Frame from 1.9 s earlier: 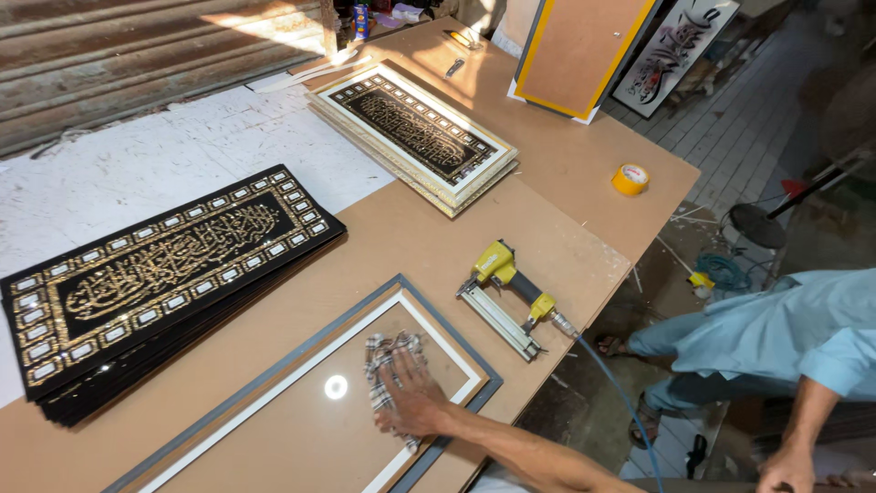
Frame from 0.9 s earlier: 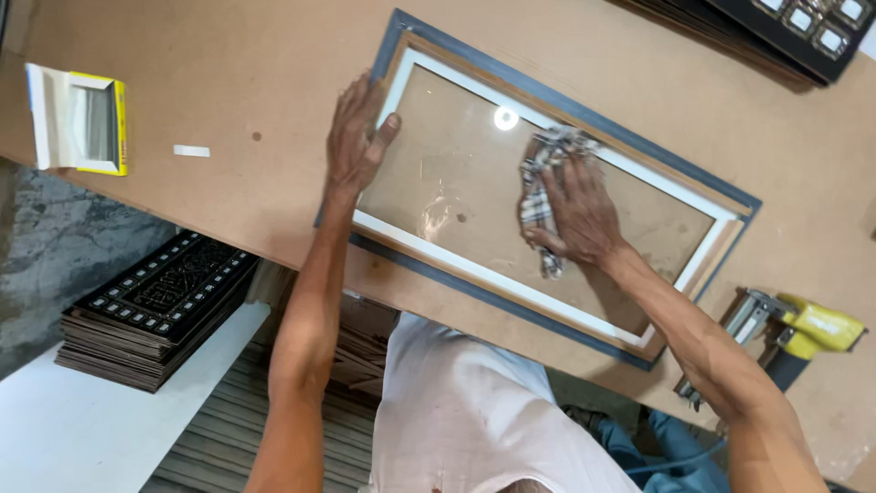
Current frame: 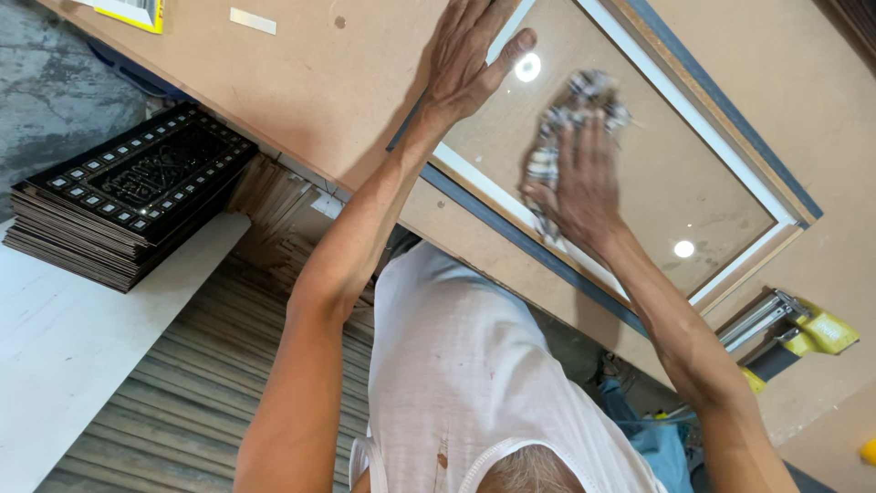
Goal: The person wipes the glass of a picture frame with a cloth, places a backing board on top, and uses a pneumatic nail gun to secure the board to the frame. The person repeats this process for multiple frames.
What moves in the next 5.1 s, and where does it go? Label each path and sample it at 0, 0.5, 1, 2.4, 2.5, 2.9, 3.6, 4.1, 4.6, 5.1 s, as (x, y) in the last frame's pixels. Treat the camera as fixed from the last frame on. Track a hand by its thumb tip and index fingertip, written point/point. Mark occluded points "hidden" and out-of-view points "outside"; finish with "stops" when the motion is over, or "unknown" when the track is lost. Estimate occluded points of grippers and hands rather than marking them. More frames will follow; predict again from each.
plaid cloth: (572, 153) (571, 90) (686, 270) (776, 171) (838, 118) outside outside stops
picture frame with glass: (616, 144) (640, 158) (626, 151) (743, 142) stops
left hand: (537, 47)/outside (513, 6)/outside (534, 27)/outside (665, 147)/(714, 57) (672, 172)/(730, 114) outside outside outside outside (607, 14)/outside
right hand: (520, 186)/(564, 120) (473, 123)/(541, 68) (627, 259)/(686, 264) (761, 160)/(731, 147) (781, 113)/(749, 79) outside outside outside outside (812, 244)/(847, 240)

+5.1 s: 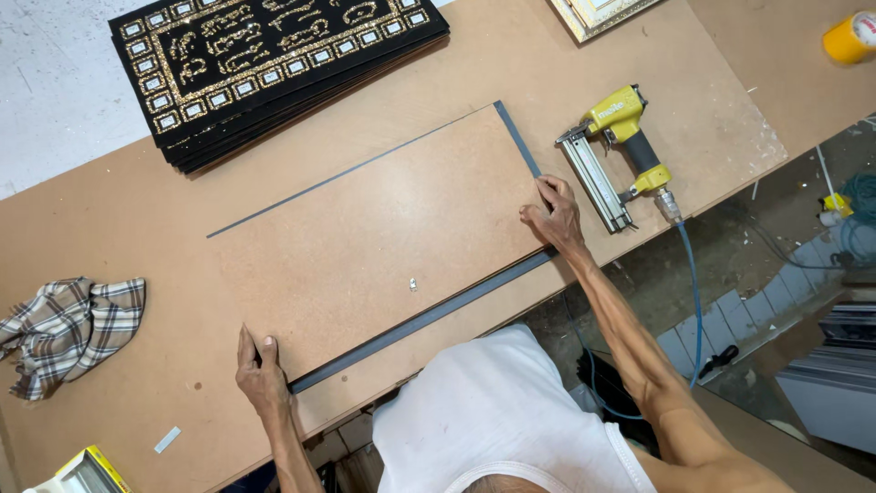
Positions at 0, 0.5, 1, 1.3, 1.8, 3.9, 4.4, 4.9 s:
picture frame with glass: (394, 248) (396, 241) (386, 240) (413, 212) (415, 210) hidden hidden (478, 125)
black and gold calligraphy backing board: (383, 244) (393, 237) (384, 234) (411, 208) (415, 206) hidden hidden hidden
left hand: (271, 336)/(248, 324) (290, 326)/(259, 318) (262, 257)/(230, 239) (276, 199)/(268, 190) (281, 201)/(277, 187) unknown
right hand: (522, 212)/(535, 184) (526, 209)/(541, 171) (551, 235)/(561, 188) (554, 232)/(565, 190) (558, 227)/(567, 186) unknown

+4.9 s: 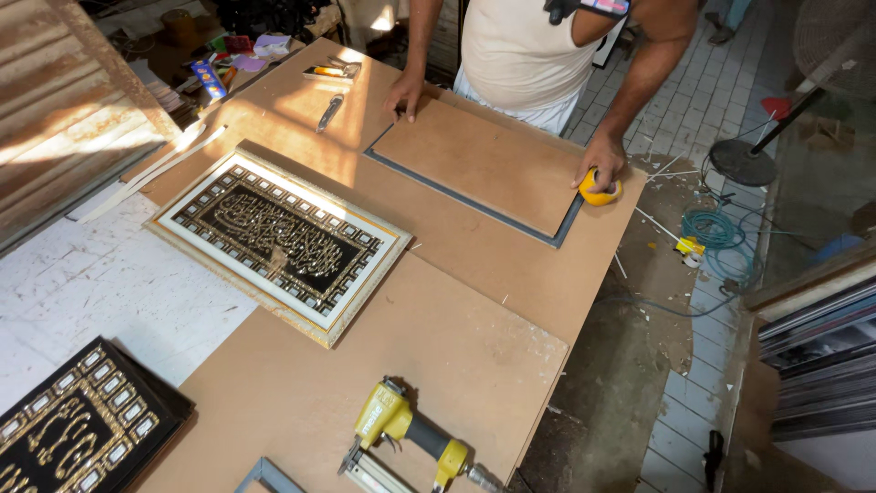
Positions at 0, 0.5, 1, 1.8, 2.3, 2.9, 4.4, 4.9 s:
picture frame with glass: (268, 479) outside outside outside outside outside outside outside
yellow pneumatic nail gun: (404, 441) (404, 441) (404, 441) (404, 441) (404, 441) (404, 441) (444, 474) outside
left hand: (274, 458)/(231, 455) outside outside outside outside outside (323, 463)/(318, 465) unknown
right hand: outside outside outside/(405, 486) outside outside outside outside/(464, 479) outside

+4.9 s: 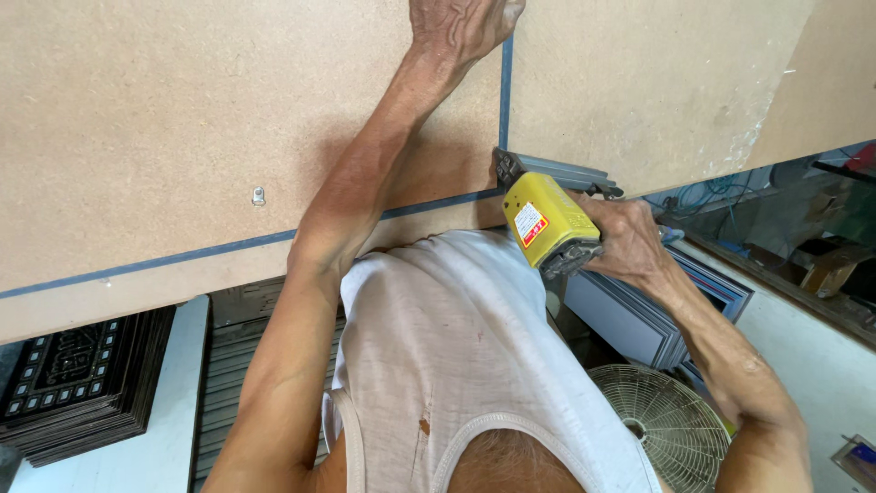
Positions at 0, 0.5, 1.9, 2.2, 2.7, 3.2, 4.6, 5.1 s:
picture frame with glass: (214, 91) (227, 94) (239, 79) (228, 89) (197, 90) (166, 93) (183, 103) (141, 126)
black and gold calligraphy backing board: (214, 91) (227, 94) (240, 85) (229, 95) (198, 96) (168, 99) (188, 113) (141, 126)
yellow pneumatic nail gun: (554, 219) (581, 191) (577, 34) outside outside outside outside outside
right hand: (559, 245)/(563, 190) (586, 223)/(592, 188) (570, 83)/(560, 26) (563, 34)/outside (552, 68)/(542, 14) (421, 69)/(413, 15) (156, 58)/outside (79, 89)/(33, 14)

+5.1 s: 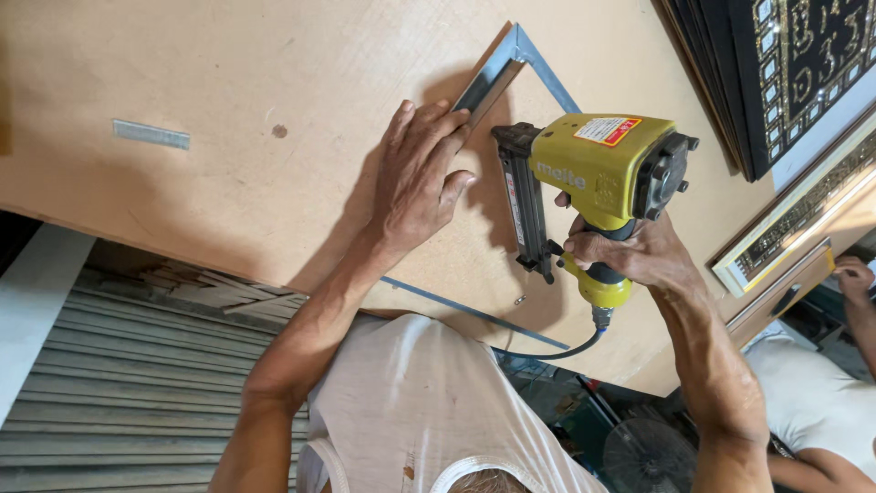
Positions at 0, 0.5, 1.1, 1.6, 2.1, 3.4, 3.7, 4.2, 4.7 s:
picture frame with glass: (493, 226) (490, 228) (488, 221) (504, 231) (531, 264) (529, 272) stops
black and gold calligraphy backing board: (493, 226) (490, 228) (488, 221) (504, 231) (531, 264) (529, 272) stops
yellow pneumatic nail gun: (591, 194) (588, 191) (501, 282) (506, 311) (493, 340) (543, 388) (540, 391) (555, 403) (573, 408)
left hand: (471, 182)/(465, 132) (479, 174)/(467, 145) (401, 249)/(397, 238) (417, 252)/(410, 220) (392, 243)/(421, 246) (468, 306)/(492, 291) (471, 304)/(493, 292) (476, 306)/(494, 286) (519, 314)/(539, 310)
right hand: (570, 249)/(568, 202) (573, 247)/(568, 198) (509, 317)/(503, 273) (509, 342)/(501, 302) (478, 373)/(480, 355) (512, 413)/(514, 381) (505, 412)/(510, 381) (519, 422)/(529, 387) (542, 424)/(551, 392)

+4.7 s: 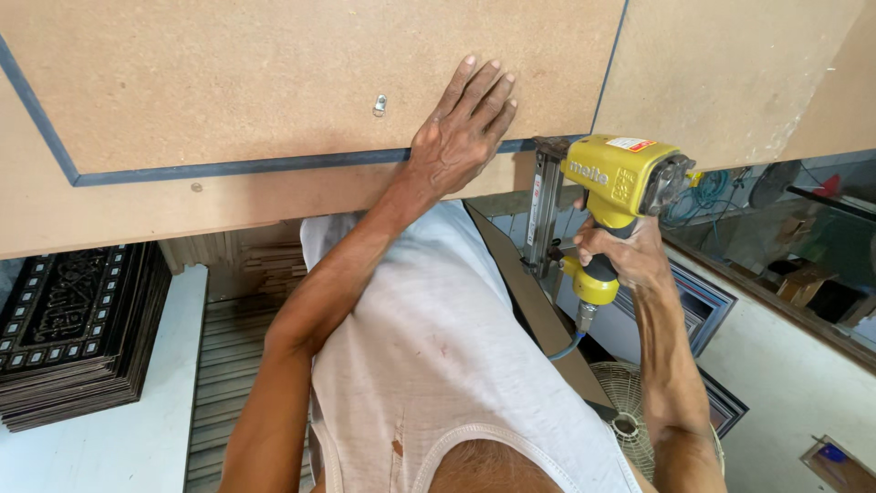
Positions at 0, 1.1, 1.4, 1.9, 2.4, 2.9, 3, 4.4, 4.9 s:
picture frame with glass: (322, 55) (322, 55) (322, 55) outside outside outside outside hidden hidden
black and gold calligraphy backing board: (322, 55) (322, 55) (322, 55) outside outside outside outside hidden hidden
yellow pneumatic nail gun: (605, 203) (664, 170) (708, 77) (709, 62) (709, 62) (709, 62) (709, 62) hidden hidden
left hand: (490, 126)/(511, 103) (495, 134)/(503, 83) (311, 24)/outside outside (273, 36)/outside outside outside unknown
right hand: (586, 244)/(587, 200) (649, 204)/(640, 165) (693, 85)/(699, 69) outside (714, 127)/(696, 116) outside outside outside unknown

